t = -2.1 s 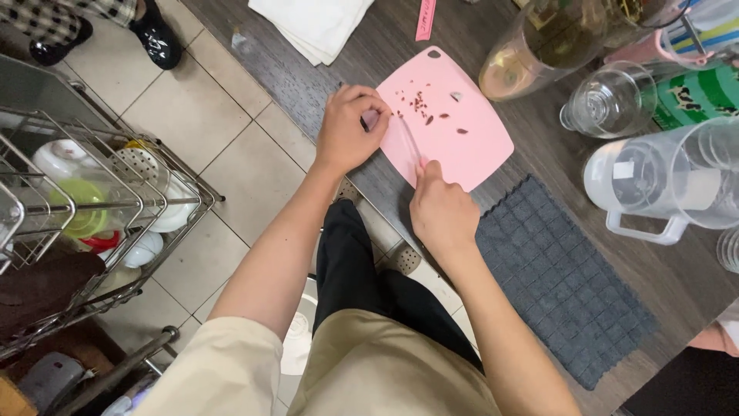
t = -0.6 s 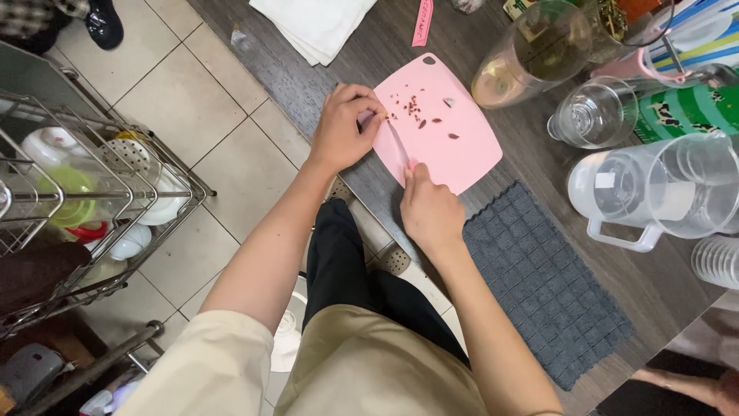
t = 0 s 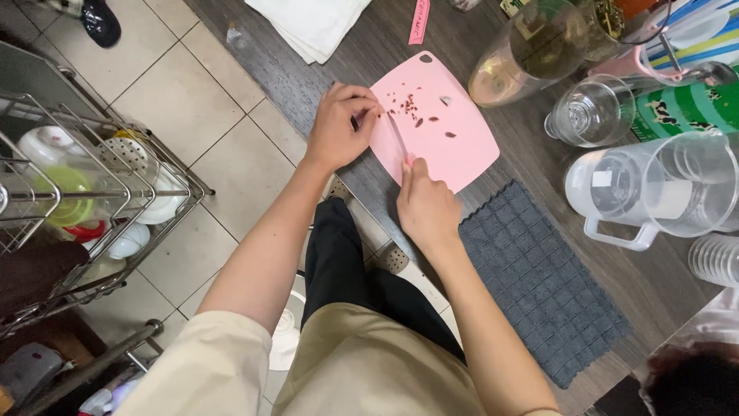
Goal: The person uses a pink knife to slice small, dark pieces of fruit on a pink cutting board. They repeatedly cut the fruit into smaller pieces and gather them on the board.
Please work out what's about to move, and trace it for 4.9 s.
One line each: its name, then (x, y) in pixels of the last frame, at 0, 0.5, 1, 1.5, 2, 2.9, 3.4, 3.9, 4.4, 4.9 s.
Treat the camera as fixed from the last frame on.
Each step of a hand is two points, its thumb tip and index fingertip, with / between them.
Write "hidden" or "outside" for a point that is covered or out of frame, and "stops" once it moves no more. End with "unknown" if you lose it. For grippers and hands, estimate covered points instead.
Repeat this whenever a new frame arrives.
pink knife: (401, 142) (414, 137) (414, 153) (421, 135) (410, 147) (403, 151) (405, 165) (416, 151) (411, 146) (394, 150)
small dark fruit piece: (419, 122) (419, 122) (421, 121) (401, 122) (383, 123) (383, 124) (383, 125) (382, 124) (379, 125) (375, 123)
left hand: (376, 112)/(381, 117) (367, 101)/(377, 102) (428, 123)/(419, 122) (396, 102)/(392, 103) (376, 132)/(385, 109) (380, 117)/(377, 117) (378, 117)/(377, 120) (382, 127)/(373, 124) (377, 130)/(376, 126) (364, 113)/(374, 110)
right hand: (406, 165)/(408, 183) (418, 160)/(421, 179) (415, 165)/(422, 173) (423, 154)/(429, 166) (417, 166)/(425, 178) (410, 171)/(421, 180) (414, 186)/(421, 203) (422, 172)/(430, 188) (417, 170)/(426, 186) (400, 174)/(412, 186)

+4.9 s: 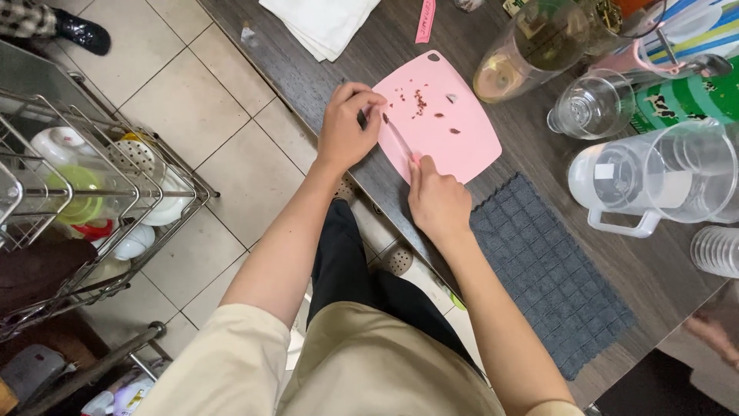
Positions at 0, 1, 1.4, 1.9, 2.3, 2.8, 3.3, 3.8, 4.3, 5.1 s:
pink knife: (403, 143) (402, 144) (406, 153) (401, 143) (411, 138) (410, 139) (413, 140) (419, 153) (418, 150) (416, 147)
small dark fruit piece: (385, 118) (386, 119) (385, 119) (385, 118) (393, 114) (396, 114) (403, 116) stops
left hand: (373, 108)/(383, 105) (385, 110)/(384, 106) (383, 107)/(383, 109) (380, 107)/(382, 111) (383, 113)/(383, 111) (393, 124)/(389, 116) (388, 122)/(384, 122) (385, 119)/(378, 116) (395, 124)/(399, 113) (392, 118)/(405, 104)
right hand: (410, 166)/(420, 178) (408, 166)/(416, 179) (412, 174)/(422, 189) (407, 164)/(417, 177) (417, 158)/(421, 175) (415, 159)/(421, 178) (417, 160)/(423, 177) (426, 172)/(430, 188) stops

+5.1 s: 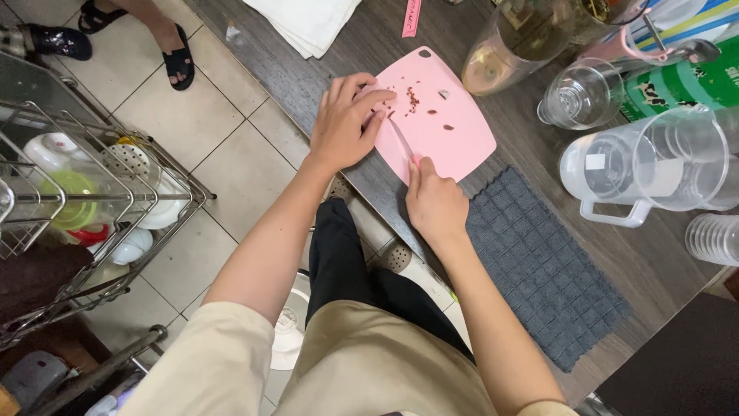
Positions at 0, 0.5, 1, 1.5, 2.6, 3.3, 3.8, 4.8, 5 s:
left hand: (379, 113)/(392, 98) (387, 115)/(384, 115) (384, 116)/(382, 120) (382, 116)/(380, 118) (382, 120)/(377, 121) (382, 116)/(381, 120) (384, 116)/(382, 119) (382, 119)/(378, 122) (382, 122)/(378, 125)
right hand: (413, 165)/(419, 167) (416, 164)/(423, 175) (415, 163)/(422, 173) (414, 164)/(423, 171) (403, 163)/(410, 180) (410, 164)/(420, 179) (406, 163)/(412, 179) stops

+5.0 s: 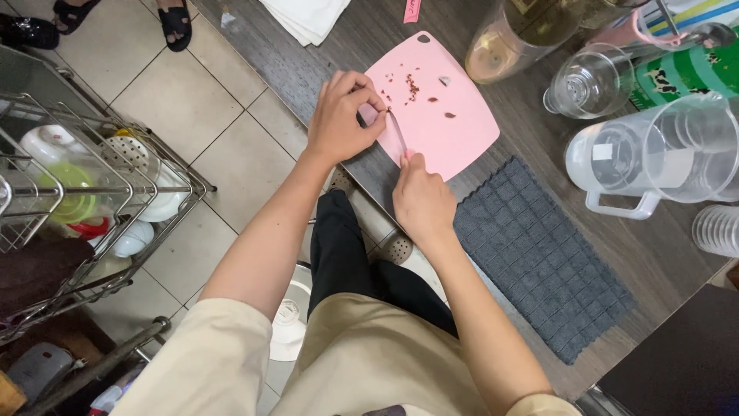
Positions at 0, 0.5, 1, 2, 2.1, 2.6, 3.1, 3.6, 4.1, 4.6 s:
small dark fruit piece: (388, 109) (388, 109) (387, 110) (384, 111) (384, 110) (383, 102) (367, 98) (374, 99) stops
left hand: (383, 112)/(379, 115) (382, 111)/(378, 116) (383, 111)/(379, 116) (380, 107)/(383, 106) (380, 108)/(381, 110) (380, 103)/(381, 107) (358, 104)/(369, 91) (371, 104)/(373, 97) (367, 100)/(369, 105) (368, 101)/(369, 107)
right hand: (405, 160)/(409, 172) (404, 161)/(413, 175) (403, 158)/(411, 172) (405, 163)/(412, 165) (402, 161)/(413, 171) (413, 153)/(422, 169) (412, 147)/(418, 153) stops

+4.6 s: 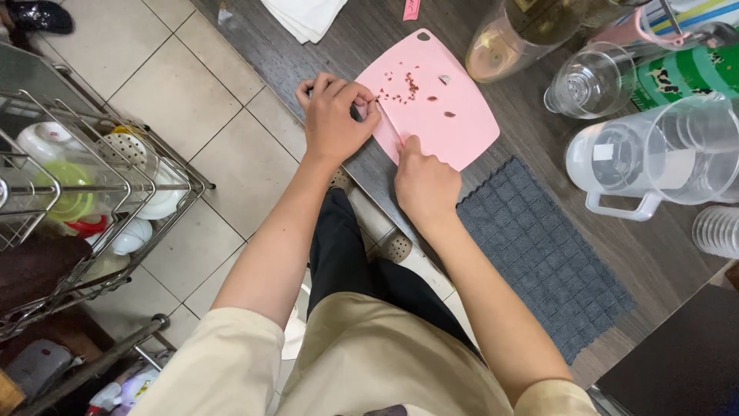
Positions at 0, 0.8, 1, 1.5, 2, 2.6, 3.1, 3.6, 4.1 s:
right hand: (399, 147)/(415, 154) (407, 153)/(421, 166) (402, 155)/(415, 166) (400, 150)/(413, 159) (398, 146)/(407, 156) (402, 150)/(410, 168) (401, 149)/(406, 167) (403, 156)/(409, 164) (406, 153)/(412, 162)

